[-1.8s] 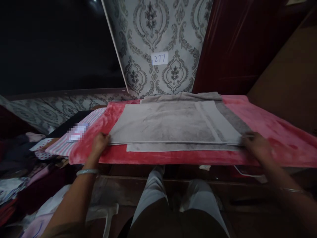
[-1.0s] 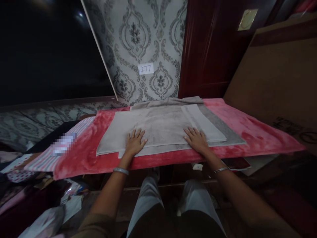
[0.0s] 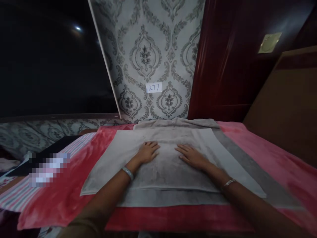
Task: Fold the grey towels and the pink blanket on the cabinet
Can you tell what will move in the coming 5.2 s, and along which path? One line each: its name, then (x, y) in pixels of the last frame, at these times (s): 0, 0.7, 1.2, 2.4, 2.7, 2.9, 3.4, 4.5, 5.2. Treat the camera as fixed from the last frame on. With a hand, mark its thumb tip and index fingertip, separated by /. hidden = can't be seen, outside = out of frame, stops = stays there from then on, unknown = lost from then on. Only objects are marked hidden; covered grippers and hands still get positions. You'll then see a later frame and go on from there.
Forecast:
light grey towel with a woven band: (167, 157) (161, 152) (159, 154) (157, 160) (158, 159) (156, 159) (159, 156) (165, 155) (157, 157)
left hand: (157, 152)/(160, 147) (136, 133)/(137, 133) (136, 130)/(136, 131) unknown
right hand: (179, 156)/(174, 149) (181, 131)/(179, 129) (180, 130)/(179, 132) (178, 129)/(178, 131) (178, 129)/(179, 131) (178, 129)/(179, 131) (177, 130)/(179, 133) (184, 128)/(184, 129) (210, 128)/(211, 127)

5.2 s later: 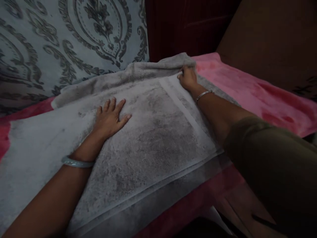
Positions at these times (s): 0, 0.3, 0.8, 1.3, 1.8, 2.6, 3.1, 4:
light grey towel with a woven band: (121, 139) (123, 137) (129, 143) (124, 147) (128, 148) (118, 157) (129, 151) (125, 159)
left hand: (129, 114)/(122, 99) (129, 115)/(125, 101) (130, 163)/(129, 139) (126, 209)/(135, 190) (115, 204)/(122, 196) (92, 212)/(100, 196) outside/(42, 221) outside
right hand: (179, 75)/(179, 72) (164, 87)/(164, 76) (173, 167)/(160, 145) (178, 169)/(167, 167) (178, 169)/(173, 168) (132, 184)/(116, 176) (135, 185)/(121, 175) (107, 208)/(106, 205)

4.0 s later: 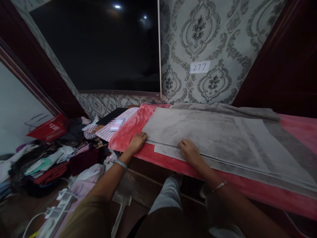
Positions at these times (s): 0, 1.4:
left hand: (143, 139)/(147, 140) (173, 126)/(172, 120)
right hand: (180, 147)/(177, 148) (189, 151)/(183, 143)

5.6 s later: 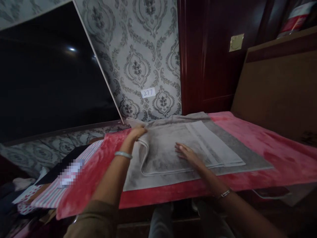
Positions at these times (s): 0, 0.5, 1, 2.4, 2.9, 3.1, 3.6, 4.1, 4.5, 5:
light grey towel with a woven band: (173, 145) (174, 144) (174, 146) (179, 149) (181, 148) (180, 145) stops
left hand: (148, 132)/(149, 132) (171, 148)/(173, 141) (174, 151)/(176, 143) (191, 166)/(191, 165) (190, 169)/(192, 167) (192, 167)/(193, 166) (159, 176)/(156, 160) (148, 175)/(151, 160) (147, 172)/(150, 158) (157, 164)/(159, 153)

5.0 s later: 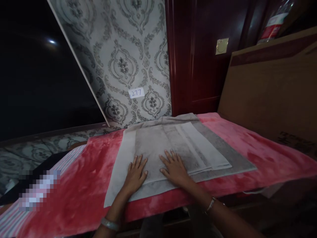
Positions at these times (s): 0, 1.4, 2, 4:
left hand: (145, 170)/(147, 159) (163, 131)/(166, 132) (163, 129)/(164, 123) (165, 154)/(169, 149)
right hand: (161, 169)/(160, 156) (174, 162)/(168, 157) (176, 164)/(169, 159) unknown

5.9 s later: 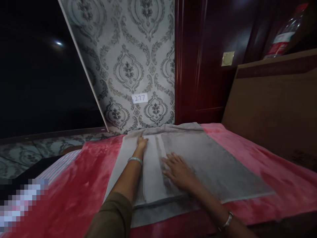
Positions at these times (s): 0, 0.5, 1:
right hand: (163, 173)/(160, 160) (163, 182)/(158, 166) (162, 182)/(158, 165)

